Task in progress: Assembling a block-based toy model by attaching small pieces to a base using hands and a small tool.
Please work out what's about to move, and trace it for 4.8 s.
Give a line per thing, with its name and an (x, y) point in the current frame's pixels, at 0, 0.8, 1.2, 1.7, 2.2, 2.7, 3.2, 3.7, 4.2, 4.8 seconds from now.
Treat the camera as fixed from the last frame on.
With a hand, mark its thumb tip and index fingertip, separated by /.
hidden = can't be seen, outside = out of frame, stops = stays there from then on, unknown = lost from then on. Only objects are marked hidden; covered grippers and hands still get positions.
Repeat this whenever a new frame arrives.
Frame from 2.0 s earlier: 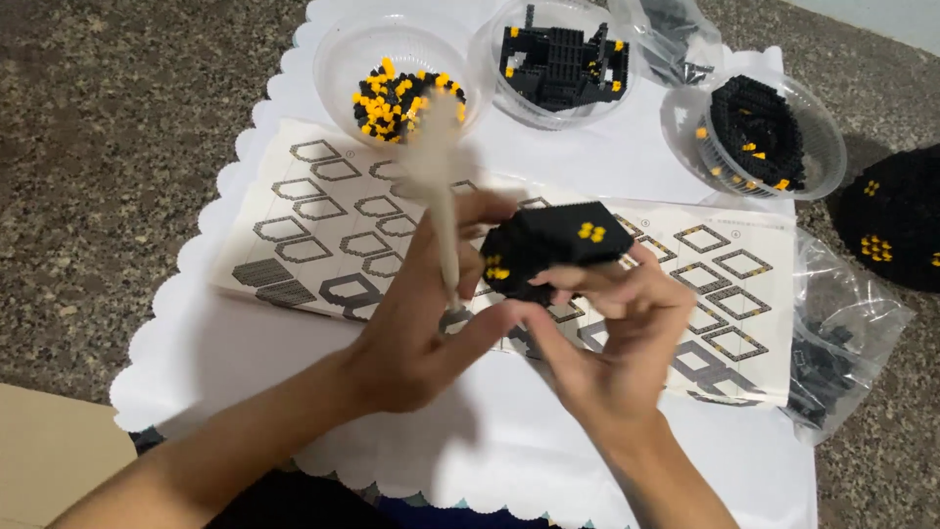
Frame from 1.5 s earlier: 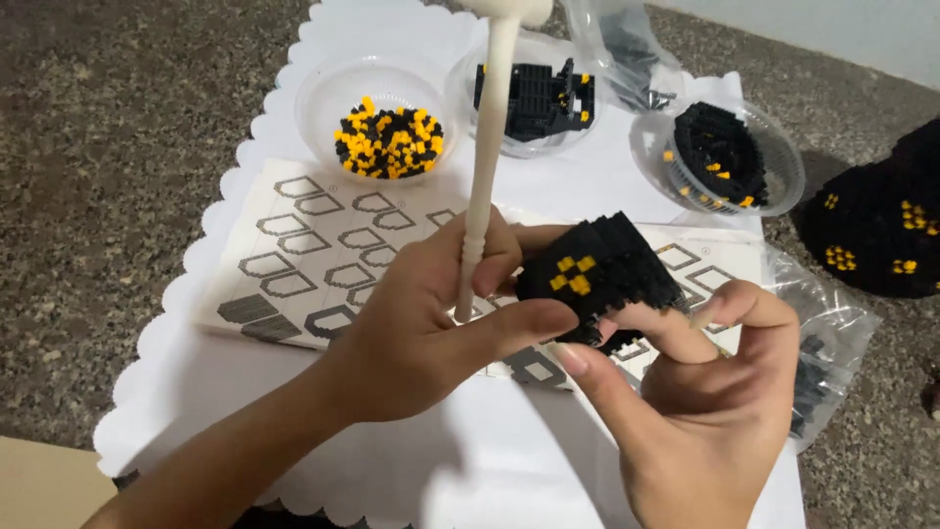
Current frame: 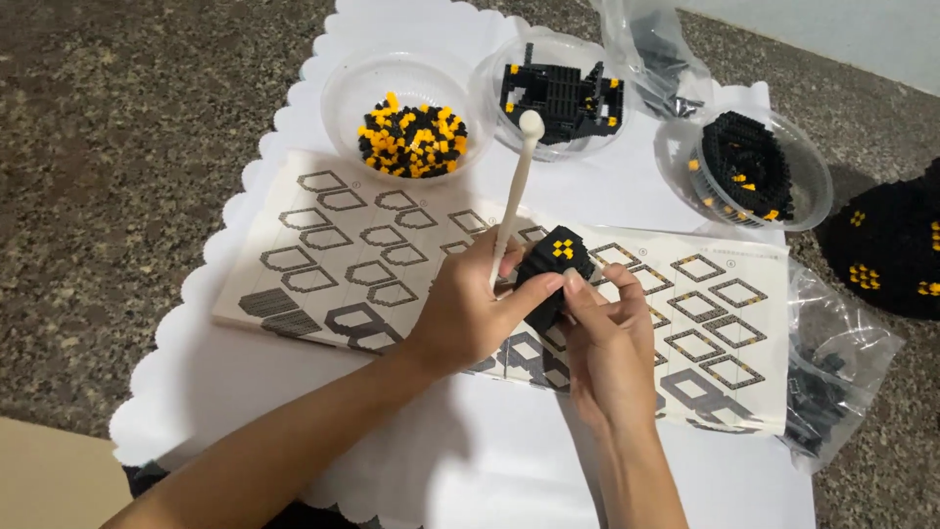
small white mallet: (515, 191) (497, 178) (511, 185) (508, 182) (493, 171) (494, 169) (492, 173) (517, 191) (514, 197) (499, 188)
black boxy block assembly with yellow flower motifs: (555, 272) (549, 270) (559, 267) (560, 265) (560, 266) (560, 270) (554, 270) (576, 270) stops
right hand: (578, 283)/(601, 270) (578, 295)/(591, 267) (577, 296)/(604, 270) (577, 295)/(613, 269) (589, 300)/(612, 264) (591, 302)/(606, 263) (581, 309)/(602, 263) (594, 300)/(620, 267) (585, 292)/(616, 256) (579, 301)/(603, 248)

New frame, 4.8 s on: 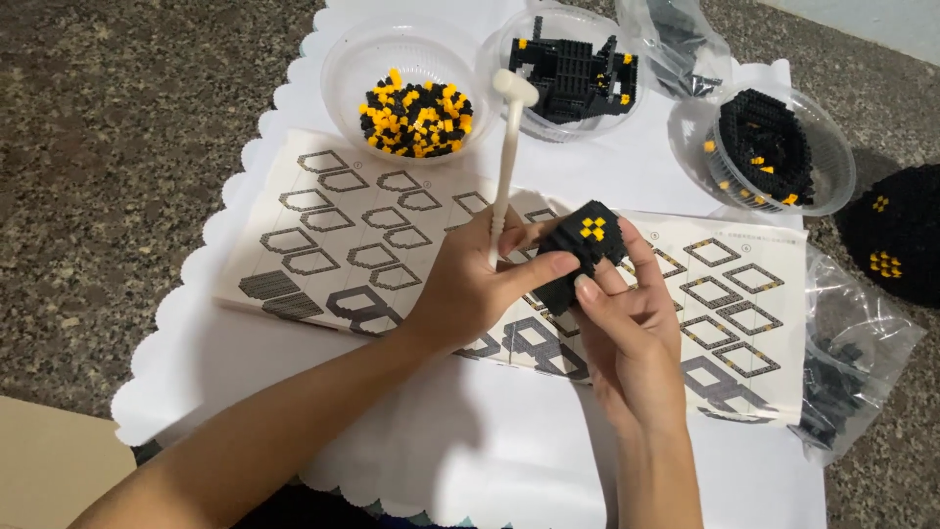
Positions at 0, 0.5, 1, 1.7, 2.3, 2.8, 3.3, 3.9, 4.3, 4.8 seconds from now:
small white mallet: (507, 165) (521, 168) (514, 167) (527, 177) (582, 185) (601, 198) (609, 187) (610, 189) (600, 189) (607, 191)
black boxy block assembly with yellow flower motifs: (580, 251) (592, 253) (599, 251) (578, 253) (569, 253) (581, 253) (568, 262) stops
left hand: (567, 254)/(515, 259) (561, 274)/(518, 266) (559, 265)/(531, 241) (538, 270)/(506, 255) (552, 277)/(550, 245) (552, 275)/(558, 254) (556, 267)/(560, 237) (563, 269)/(562, 235) (566, 261)/(551, 243) (572, 258)/(557, 240)
right hand: (589, 284)/(615, 230) (583, 293)/(614, 223) (572, 301)/(632, 181) (595, 295)/(614, 203) (573, 296)/(599, 222) (585, 293)/(607, 218) (582, 289)/(609, 222) stops

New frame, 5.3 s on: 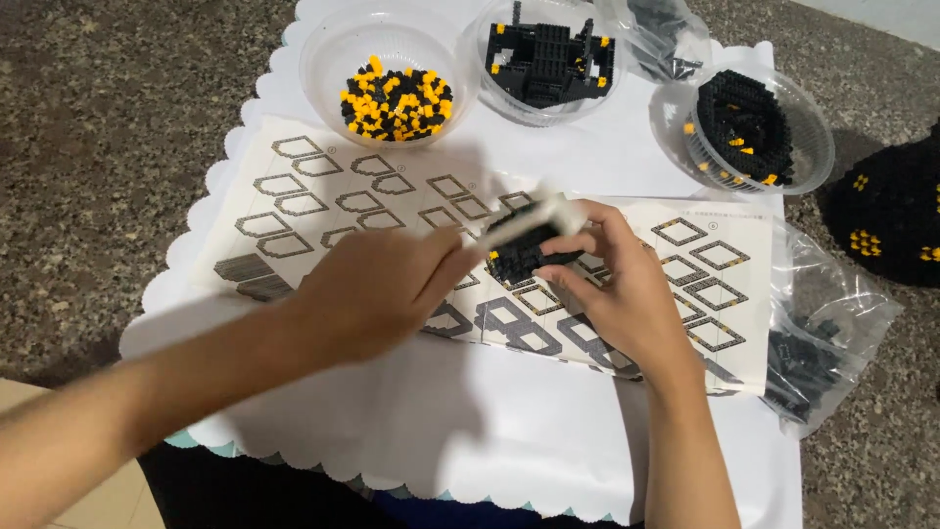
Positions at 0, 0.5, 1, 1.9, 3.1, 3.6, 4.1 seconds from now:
small white mallet: (507, 232) (497, 252) (496, 251) (515, 263) (289, 207) (242, 242) (242, 242)
left hand: (477, 235)/(448, 276) (455, 271)/(418, 336) (449, 262)/(424, 330) (476, 277)/(439, 336) (266, 228)/(248, 220) (439, 257)/(454, 210) (449, 183)/(463, 157)
right hand: (546, 276)/(563, 209) (544, 275)/(560, 211) (545, 276)/(561, 210) (546, 278)/(557, 214) (528, 275)/(537, 218) stops

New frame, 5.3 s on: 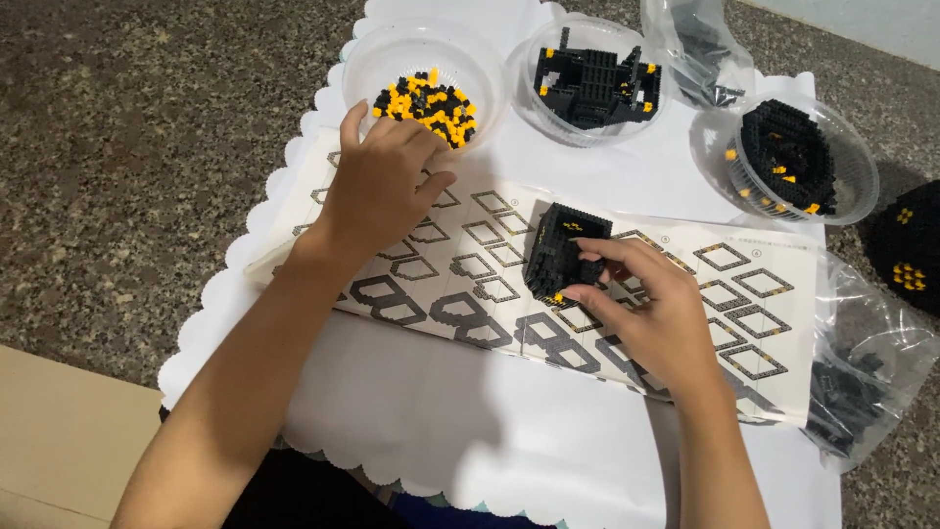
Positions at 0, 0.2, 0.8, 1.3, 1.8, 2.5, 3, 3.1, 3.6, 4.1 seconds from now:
black boxy block assembly with yellow flower motifs: (567, 254) (565, 254) (566, 252) (574, 254) (615, 283) (622, 282) (608, 261) (610, 255) (589, 247) (582, 248)
clear bowl holding a round black block assembly: (789, 159) (789, 159) (789, 159) (789, 159) (818, 168) (732, 178) (729, 168) stops
tiny black brick: hidden hidden hidden hidden hidden hidden (774, 150) (727, 152) (507, 158) (492, 154)
left hand: (452, 172)/(441, 149) (451, 175)/(440, 150) (445, 177)/(440, 150) (504, 165)/(469, 117) (759, 179)/(776, 179) (727, 152)/(717, 159) (749, 150)/(744, 154) (749, 176)/(720, 175) (516, 175)/(525, 149) (505, 163)/(509, 145)
right hand: (569, 293)/(581, 245) (569, 292)/(581, 244) (572, 296)/(582, 245) (572, 296)/(583, 248) (581, 298)/(597, 266) (590, 300)/(605, 264) (582, 300)/(609, 229) (582, 296)/(611, 224) (577, 295)/(598, 237) (579, 287)/(583, 259)

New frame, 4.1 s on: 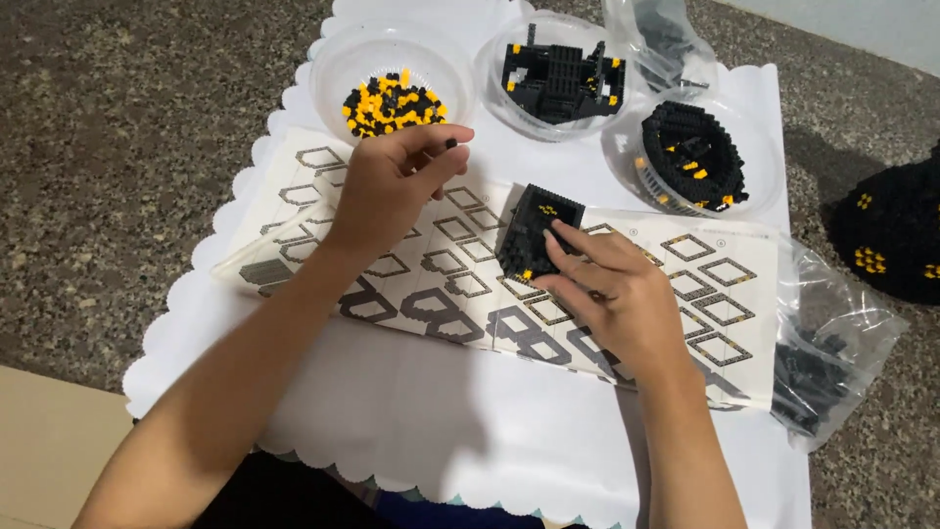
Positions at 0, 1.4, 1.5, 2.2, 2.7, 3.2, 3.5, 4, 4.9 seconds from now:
tiny black brick: (451, 144) (524, 244) (523, 245) (533, 245) (529, 235) (530, 244) hidden hidden (533, 239)
left hand: (463, 153)/(468, 136) (519, 242)/(526, 231) (518, 244)/(524, 232) (527, 244)/(535, 236) (521, 236)/(527, 227) (518, 239)/(527, 236) (519, 242)/(527, 240) (506, 253)/(522, 262) (513, 243)/(523, 239)
right hand: (541, 274)/(545, 246) (508, 270)/(548, 215) (508, 270)/(547, 217) (544, 273)/(560, 211) (544, 240)/(535, 209) (534, 245)/(532, 231) (531, 247)/(525, 235) (526, 248)/(519, 236) (551, 234)/(533, 233)

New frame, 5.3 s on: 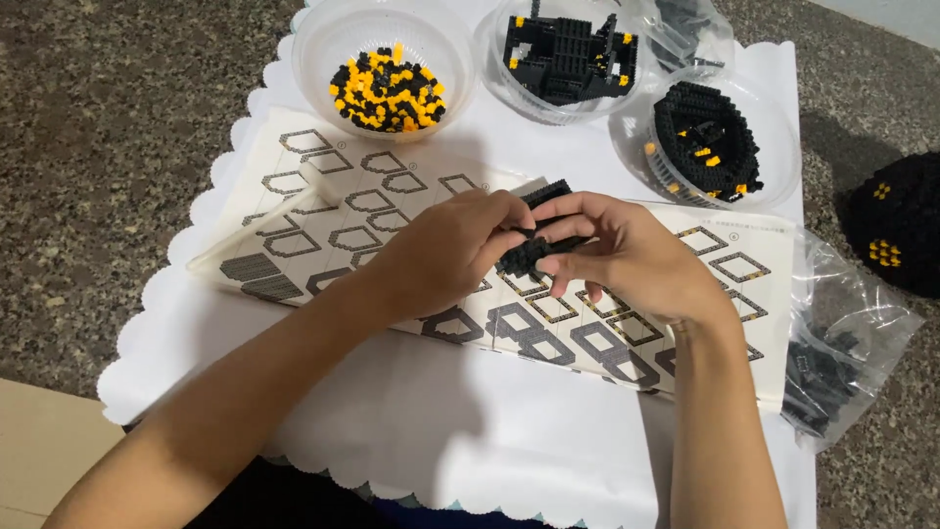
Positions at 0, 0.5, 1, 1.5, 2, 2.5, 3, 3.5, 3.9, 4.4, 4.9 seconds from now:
black boxy block assembly with yellow flower motifs: (536, 229) (541, 228) (542, 222) (539, 222) (566, 195) (569, 194) (571, 194) (569, 194) (560, 200) (534, 203) (531, 208)
tiny black brick: (527, 232) (524, 232) (523, 233) (533, 237) (536, 214) (541, 212) hidden hidden hidden hidden hidden
left hand: (515, 232)/(525, 219) (516, 240)/(516, 225) (514, 239)/(513, 230) (524, 239)/(526, 232) (525, 213)/(528, 206) (531, 212)/(533, 204) (533, 211)/(531, 208) (532, 207)/(528, 210) (520, 210)/(518, 220) (496, 222)/(496, 226) (506, 231)/(497, 228)
right hand: (544, 264)/(532, 220) (524, 264)/(537, 214) (527, 264)/(544, 211) (534, 267)/(542, 211) (526, 232)/(588, 192) (529, 229)/(597, 193) (536, 226)/(599, 192) (538, 228)/(595, 194) (529, 233)/(582, 198) (500, 244)/(546, 200) (501, 246)/(540, 203)

